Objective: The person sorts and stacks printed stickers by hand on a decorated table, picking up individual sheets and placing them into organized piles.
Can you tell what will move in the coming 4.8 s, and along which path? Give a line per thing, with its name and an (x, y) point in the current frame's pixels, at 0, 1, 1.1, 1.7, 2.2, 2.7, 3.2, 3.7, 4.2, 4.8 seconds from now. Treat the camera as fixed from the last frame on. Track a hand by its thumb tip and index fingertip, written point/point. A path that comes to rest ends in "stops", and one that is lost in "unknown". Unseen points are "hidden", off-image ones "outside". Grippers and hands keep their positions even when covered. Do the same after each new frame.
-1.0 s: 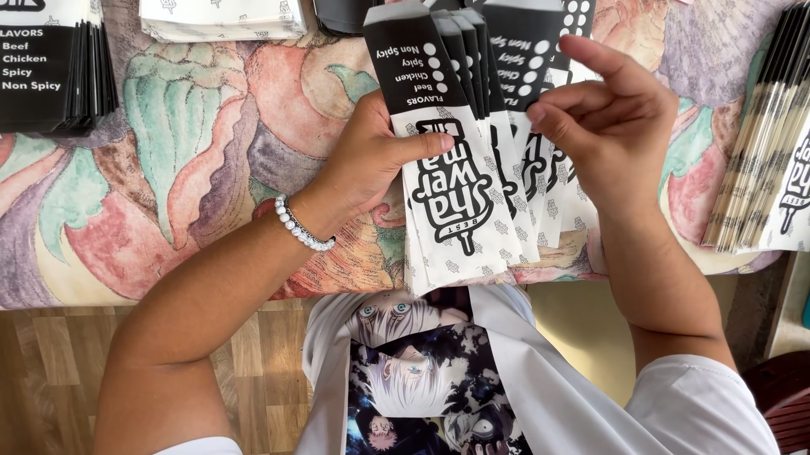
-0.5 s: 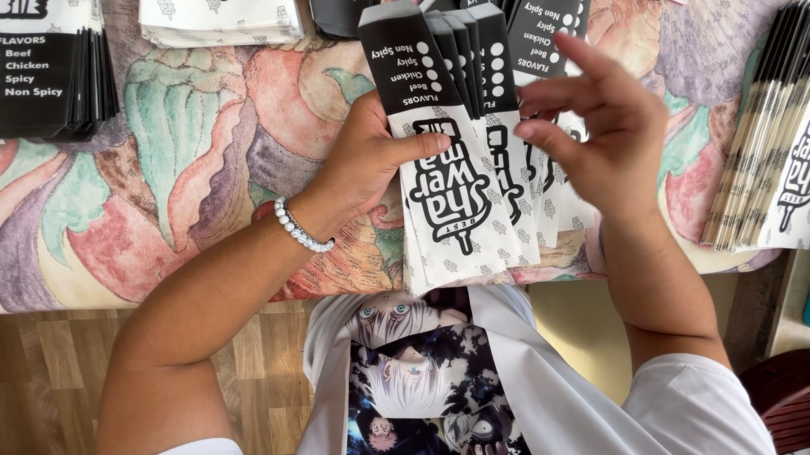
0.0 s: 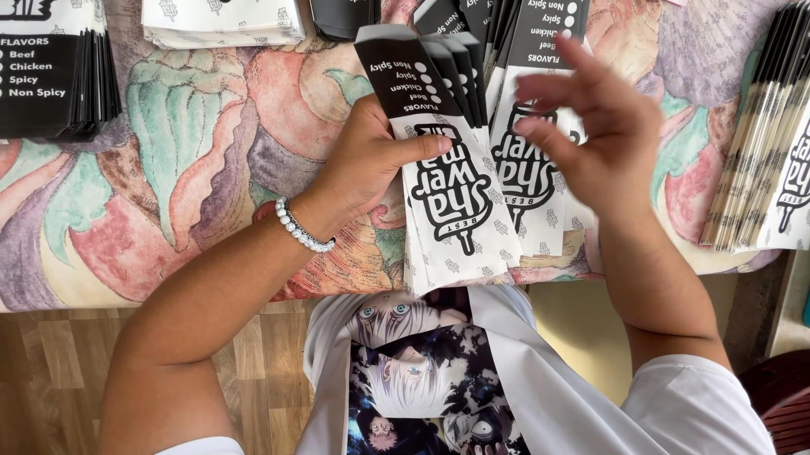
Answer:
black-and-white shawarma wrapper: hidden hidden hidden (554, 125) (616, 127) stops
black-and-white shawarma wrapper: hidden hidden hidden hidden hidden (514, 111) (536, 108) (536, 108) hidden hidden
black-and-white shawarma wrapper: hidden hidden hidden hidden hidden hidden hidden (510, 128) (537, 99) hidden
left hand: (453, 148)/(442, 125) (454, 149)/(445, 128) (454, 149)/(445, 127) (446, 142)/(435, 111) (449, 142)/(440, 114) (445, 135)/(435, 110) (449, 142)/(439, 122) (448, 137)/(436, 114) (451, 142)/(441, 124) (450, 143)/(438, 124)
right hand: (517, 122)/(565, 37) (518, 116)/(545, 57) (505, 126)/(543, 55) (572, 70)/(617, 14) (498, 129)/(526, 69) (539, 96)/(572, 35) (490, 145)/(514, 77) (511, 127)/(530, 74) (540, 108)/(619, 26) (542, 98)/(581, 45)

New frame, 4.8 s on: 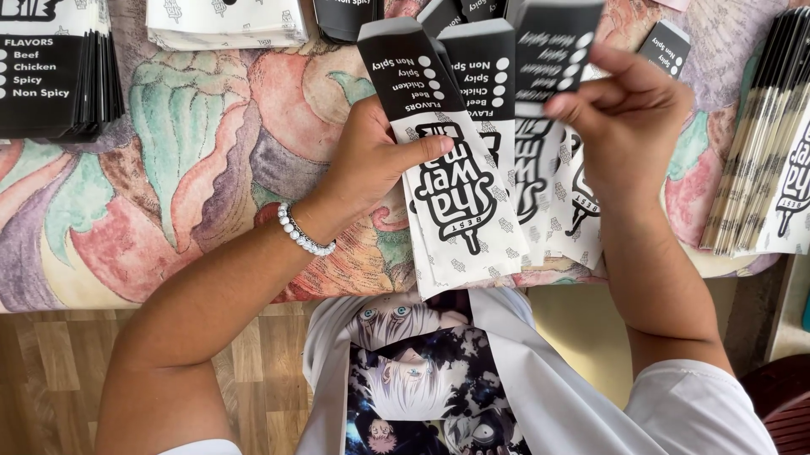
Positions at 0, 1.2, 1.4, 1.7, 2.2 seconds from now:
bunch of black-and-white shawarma wrappers: (440, 157) (443, 148) (445, 160) (451, 141) (509, 138)
black-and-white shawarma wrapper: hidden hidden (480, 147) (530, 116) hidden
left hand: (455, 145)/(442, 126) (451, 139)/(439, 121) (452, 142)/(438, 123) (449, 128)/(435, 128) (512, 85)/(438, 10)
right hand: (546, 101)/(585, 49) (563, 74)/(608, 16) (509, 118)/(558, 42) (564, 80)/(612, 22) (611, 102)/(673, 65)

